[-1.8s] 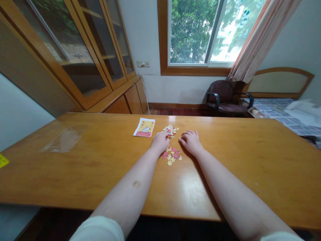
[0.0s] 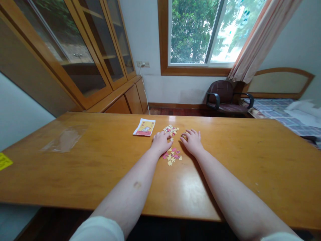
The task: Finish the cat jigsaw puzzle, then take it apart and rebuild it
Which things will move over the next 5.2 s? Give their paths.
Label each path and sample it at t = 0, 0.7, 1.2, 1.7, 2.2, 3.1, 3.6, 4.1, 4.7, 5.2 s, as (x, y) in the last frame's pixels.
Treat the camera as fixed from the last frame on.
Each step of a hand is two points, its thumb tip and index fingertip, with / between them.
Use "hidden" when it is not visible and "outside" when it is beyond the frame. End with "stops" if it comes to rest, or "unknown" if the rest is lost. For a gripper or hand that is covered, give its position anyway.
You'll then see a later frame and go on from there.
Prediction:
left hand: (172, 141)/(171, 139) (167, 137)/(166, 137) (163, 138)/(167, 136) (165, 139)/(168, 141) (166, 139)/(170, 137) (166, 139)/(170, 137) (170, 141)/(174, 140) (167, 140)/(171, 137) stops
right hand: (181, 137)/(182, 136) (177, 141)/(176, 137) (180, 138)/(180, 138) (180, 137)/(181, 137) (179, 138)/(180, 137) (177, 144)/(175, 141) (180, 139)/(179, 140) (179, 141)/(180, 136) (175, 145)/(174, 142) (177, 142)/(176, 137)

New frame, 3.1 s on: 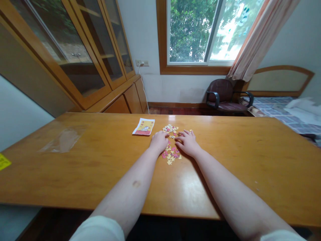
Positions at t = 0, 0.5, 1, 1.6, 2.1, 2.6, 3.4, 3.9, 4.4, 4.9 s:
pink puzzle piece: hidden hidden hidden hidden (170, 141) (170, 142) (183, 136) hidden hidden hidden
left hand: (166, 138)/(169, 136) (169, 141)/(174, 139) (166, 139)/(170, 136) (168, 140)/(172, 136) (167, 139)/(172, 138) (165, 138)/(170, 138) (165, 139)/(170, 136) (165, 139)/(170, 135) (164, 137)/(168, 133) (162, 134)/(165, 130)
right hand: (176, 143)/(175, 140) (179, 138)/(178, 139) (179, 140)/(179, 135) (174, 144)/(173, 141) (176, 141)/(176, 136) (174, 146)/(171, 142) (188, 135)/(184, 134) (177, 141)/(178, 135) (173, 146)/(175, 134) (184, 133)/(189, 126)

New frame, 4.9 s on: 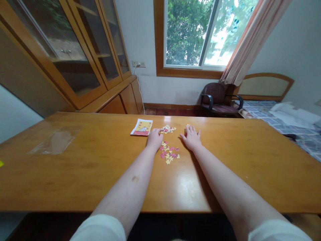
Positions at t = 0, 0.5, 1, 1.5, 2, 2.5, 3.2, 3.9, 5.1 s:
left hand: (160, 134)/(163, 131) (160, 135)/(164, 131) (161, 135)/(165, 134) (162, 135)/(166, 134) (166, 139)/(171, 139) (166, 139)/(171, 140) (164, 138)/(169, 137) stops
right hand: (181, 134)/(186, 127) (181, 129)/(181, 123) (179, 131)/(180, 126) (181, 133)/(178, 134) (178, 132)/(176, 128) (174, 136)/(174, 128) (177, 135)/(177, 135) (175, 137)/(174, 137) (172, 138)/(174, 138)

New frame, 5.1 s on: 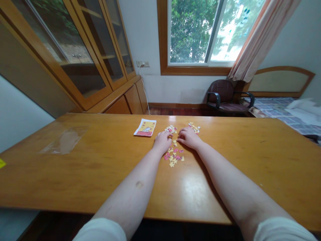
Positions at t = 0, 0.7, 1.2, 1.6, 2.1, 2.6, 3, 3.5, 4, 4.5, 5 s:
left hand: (169, 138)/(173, 137) (173, 139)/(170, 131) (174, 139)/(174, 135) (174, 140)/(175, 135) (174, 140)/(174, 135) (174, 141)/(174, 135) (168, 138)/(170, 136) (169, 139)/(174, 137) (169, 139)/(174, 137) (174, 143)/(180, 139) (171, 141)/(176, 142)
right hand: (177, 139)/(179, 138) (178, 136)/(177, 133) (177, 137)/(176, 134) (177, 138)/(176, 138) (179, 134)/(179, 136) (182, 133)/(184, 135) (180, 137)/(176, 137) (179, 136)/(177, 137) (178, 136)/(177, 137) (186, 130)/(183, 129) (187, 133)/(183, 136)

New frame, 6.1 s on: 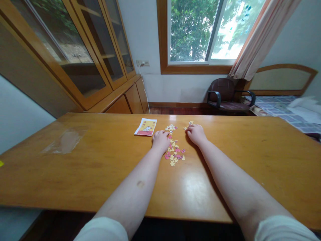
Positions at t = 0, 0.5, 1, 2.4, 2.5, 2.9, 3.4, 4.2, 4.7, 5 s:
left hand: (168, 138)/(170, 134) (171, 138)/(173, 134) (169, 137)/(165, 129) (163, 133)/(164, 130) (164, 134)/(166, 132) (171, 139)/(176, 138) (169, 134)/(167, 129) (166, 133)/(171, 130) (168, 132)/(170, 126) (170, 133)/(171, 127)
right hand: (189, 131)/(186, 132) (179, 138)/(175, 135) (180, 135)/(179, 129) (183, 131)/(183, 130) (187, 130)/(185, 129) (180, 135)/(178, 129) (179, 135)/(178, 128) (179, 135)/(179, 129) (178, 137)/(174, 135) (180, 135)/(177, 135)

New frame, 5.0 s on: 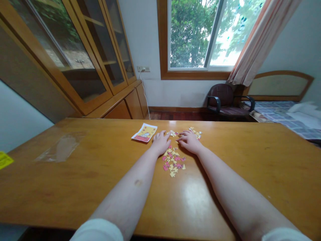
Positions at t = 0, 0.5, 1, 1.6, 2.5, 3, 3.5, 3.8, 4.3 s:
left hand: (170, 140)/(171, 133) (167, 139)/(170, 135) (171, 141)/(170, 141) (169, 138)/(171, 137) (169, 138)/(168, 139) (170, 139)/(169, 137) (172, 142)/(172, 136) (173, 142)/(172, 136) (171, 141)/(171, 140)
right hand: (180, 141)/(177, 142) (182, 143)/(177, 146) (180, 140)/(177, 140) (179, 139)/(177, 138) (175, 147)/(172, 140) (174, 148)/(171, 140) (176, 143)/(177, 135) (174, 146)/(173, 142) (175, 145)/(174, 140)

